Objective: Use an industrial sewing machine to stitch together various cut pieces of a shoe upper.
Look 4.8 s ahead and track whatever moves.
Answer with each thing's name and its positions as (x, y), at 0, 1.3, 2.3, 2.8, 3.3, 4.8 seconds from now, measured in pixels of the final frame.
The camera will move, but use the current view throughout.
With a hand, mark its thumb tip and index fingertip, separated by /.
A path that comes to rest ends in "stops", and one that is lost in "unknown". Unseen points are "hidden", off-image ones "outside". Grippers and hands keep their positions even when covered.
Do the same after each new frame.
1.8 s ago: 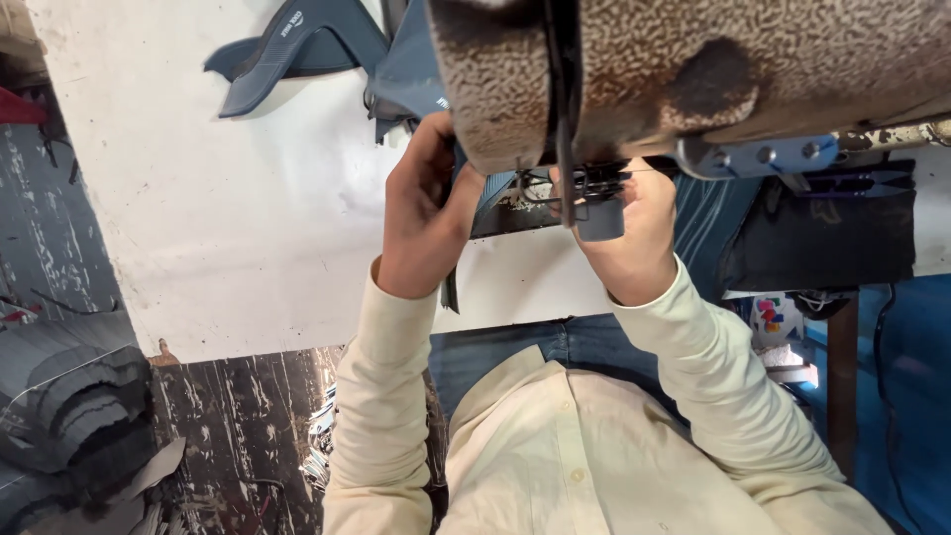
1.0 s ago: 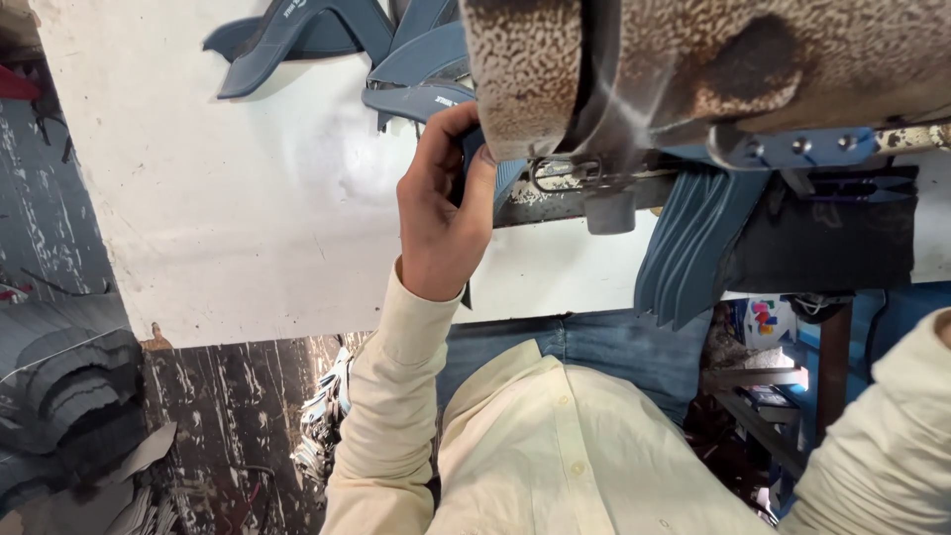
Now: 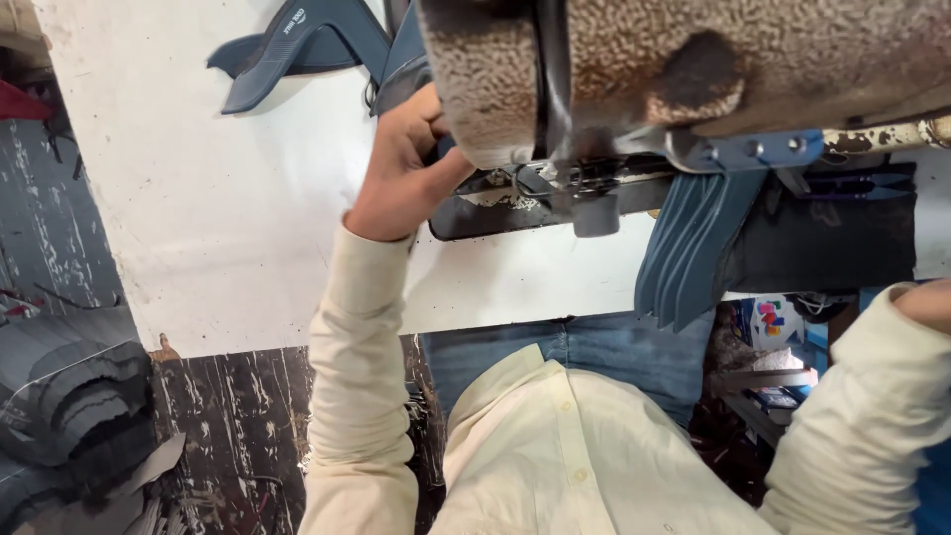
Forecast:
blue shoe upper piece: (440, 146) (501, 201) (482, 148) (471, 119) (471, 119) hidden
blue shoe upper piece: (725, 208) (725, 208) (710, 201) (538, 272) (532, 259) (478, 156)
left hand: (492, 149)/(503, 126) (506, 256)/(466, 197) (476, 244)/(457, 214) (514, 240)/(475, 181) (499, 198)/(473, 145) (492, 125)/(448, 47)
right hand: (944, 257)/(924, 232) (530, 195)/(530, 178) (676, 208)/(712, 171) (549, 221)/(549, 184) (532, 193)/(531, 170) (541, 183)/(543, 164)

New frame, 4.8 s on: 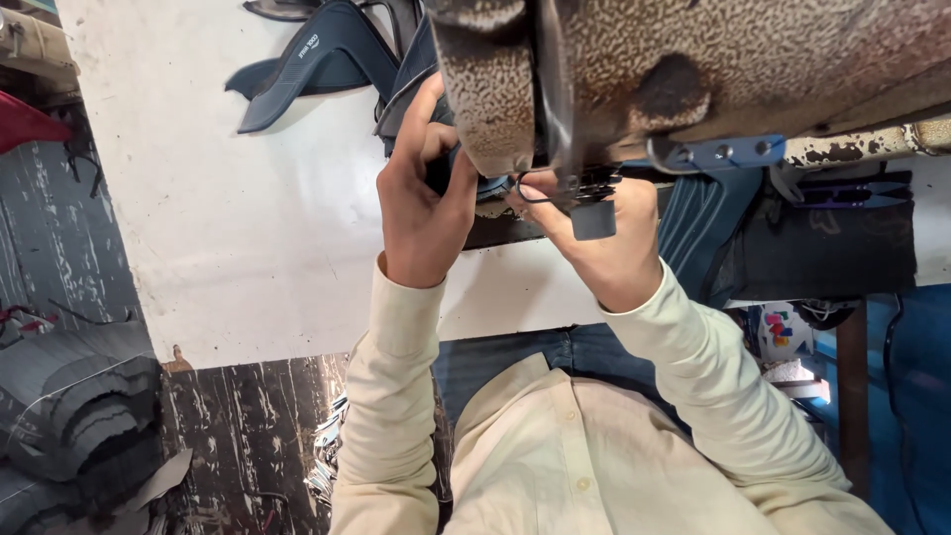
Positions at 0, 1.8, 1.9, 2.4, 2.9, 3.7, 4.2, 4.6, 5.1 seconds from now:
blue shoe upper piece: (464, 175) (456, 168) (456, 163) (478, 175) (479, 184) (469, 189) (462, 137) (462, 137) hidden
blue shoe upper piece: (734, 193) (734, 193) (734, 193) (734, 193) (734, 193) (718, 198) (523, 273) (534, 263) (532, 250)
left hand: (478, 145)/(435, 75) (498, 157)/(506, 121) (503, 157)/(506, 115) (495, 193)/(491, 164) (505, 239)/(461, 185) (470, 201)/(440, 143) (505, 263)/(464, 206) (505, 224)/(478, 162) (501, 210)/(475, 152)
right hand: (526, 199)/(528, 181) (902, 239)/outside (840, 242)/(889, 170) (547, 213)/(541, 184) (525, 206)/(526, 185) (674, 185)/(701, 155) (544, 244)/(548, 201) (532, 205)/(528, 185) (532, 201)/(529, 174)

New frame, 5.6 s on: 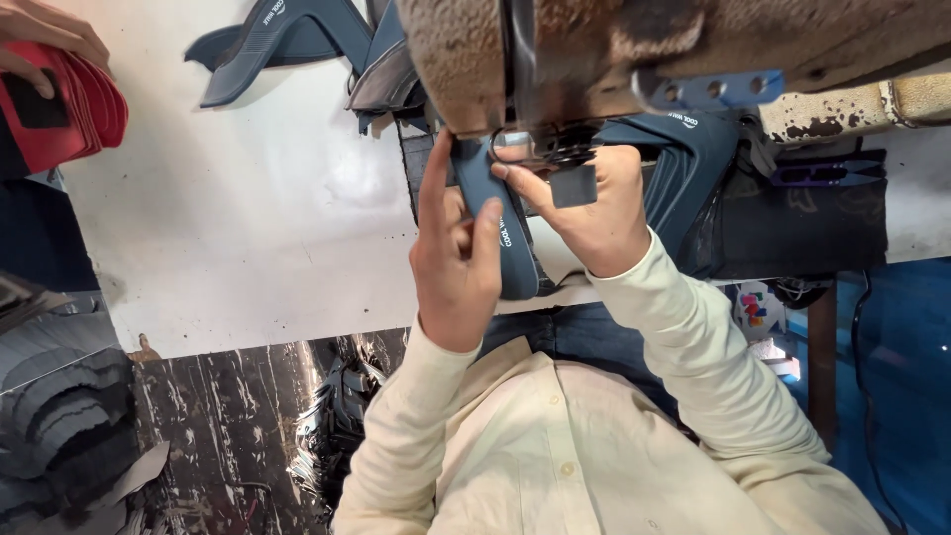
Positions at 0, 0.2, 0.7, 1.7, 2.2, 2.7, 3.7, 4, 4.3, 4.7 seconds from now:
blue shoe upper piece: (499, 226) (490, 220) (465, 175) (438, 133) (439, 109) (430, 115) (455, 155) (462, 145) (463, 163) (446, 132)
left hand: (486, 209)/(437, 142) (488, 247)/(439, 174) (457, 173)/(426, 107) (468, 137)/(462, 108) (466, 112)/(464, 81) (471, 129)/(491, 68) (478, 188)/(446, 132) (499, 249)/(449, 183) (474, 221)/(436, 161) (451, 148)/(435, 93)
right hand: (507, 171)/(503, 145) (507, 171)/(501, 149) (506, 169)/(501, 143) (764, 150)/(762, 125) unknown

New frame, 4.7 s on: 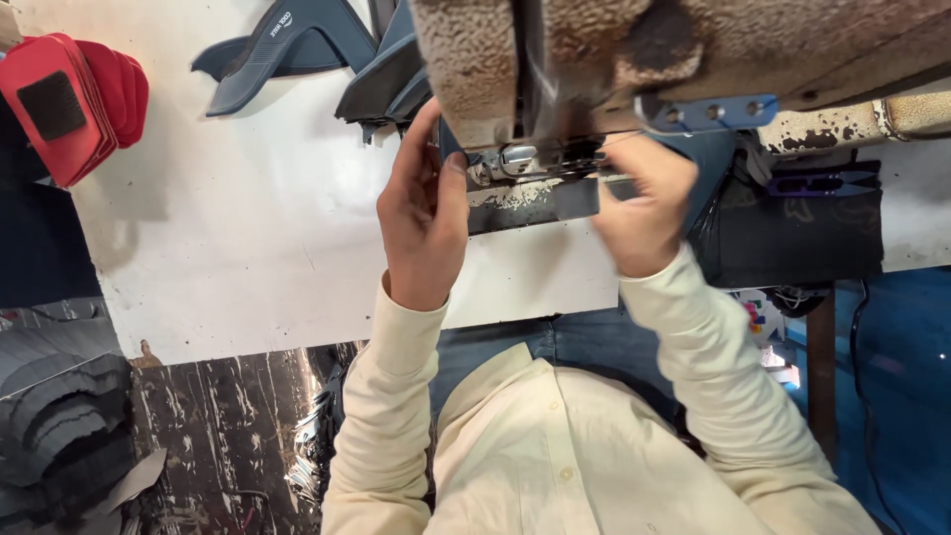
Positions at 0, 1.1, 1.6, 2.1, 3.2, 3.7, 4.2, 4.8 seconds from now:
blue shoe upper piece: (450, 146) (440, 115) stops
blue shoe upper piece: (707, 160) (525, 276) (442, 290) (484, 263) (483, 273) (482, 279) (474, 269) (498, 251)
left hand: (454, 159)/(439, 107) (545, 261)/(526, 246) (448, 262)/(448, 256) (476, 237)/(468, 226) (499, 241)/(492, 230) (498, 264)/(493, 253) (491, 250)/(489, 241) (499, 221)/(464, 159)
right hand: (577, 165)/(582, 143) (554, 301)/(575, 255) (652, 96)/(651, 82) (628, 46)/(619, 17) (591, 59)/(596, 30) (649, 77)/(655, 63) (667, 100)/(668, 101) (541, 172)/(553, 168)

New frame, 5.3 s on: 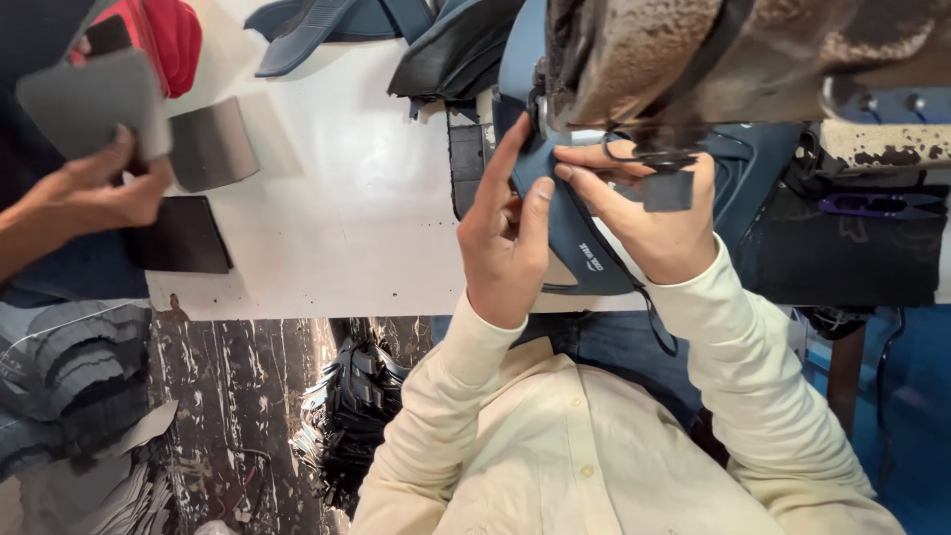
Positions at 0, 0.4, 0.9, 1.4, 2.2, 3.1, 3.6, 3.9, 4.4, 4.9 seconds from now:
blue shoe upper piece: (574, 235) (554, 224) (546, 224) (543, 207) (509, 127) (510, 71) (520, 93) (510, 84) (540, 138) (542, 140)
left hand: (545, 183)/(515, 118) (551, 245)/(494, 172) (540, 258)/(507, 191) (527, 243)/(503, 180) (523, 101)/(502, 28) (529, 94)/(535, 64) (533, 119)/(546, 81) (549, 108)/(564, 67) (539, 161)/(536, 126) (548, 247)/(505, 184)

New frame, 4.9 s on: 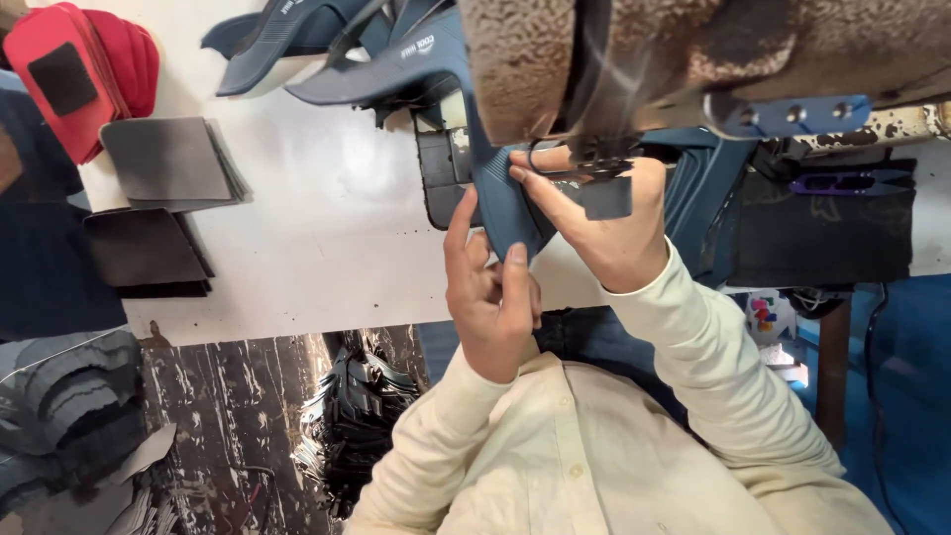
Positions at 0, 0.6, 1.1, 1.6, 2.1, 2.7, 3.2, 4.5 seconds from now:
blue shoe upper piece: (492, 149) (483, 155) (486, 102) (486, 102) (486, 102) hidden hidden hidden
blue shoe upper piece: (722, 166) (722, 166) (726, 161) (543, 263) (544, 256) (521, 232) (497, 186) (473, 146)
left hand: (515, 252)/(467, 192) (472, 175)/(446, 115) (488, 218)/(470, 185) (525, 254)/(453, 185) (520, 224)/(483, 157) (520, 237)/(465, 165) (484, 205)/(461, 136) (493, 148)/(486, 110)
right hand: (529, 176)/(533, 154) (549, 173)/(541, 151) (682, 157)/(730, 110) (631, 135)/(610, 113) (547, 198)/(542, 166) (540, 180)/(538, 159) (534, 174)/(536, 156) (815, 154)/(908, 124)

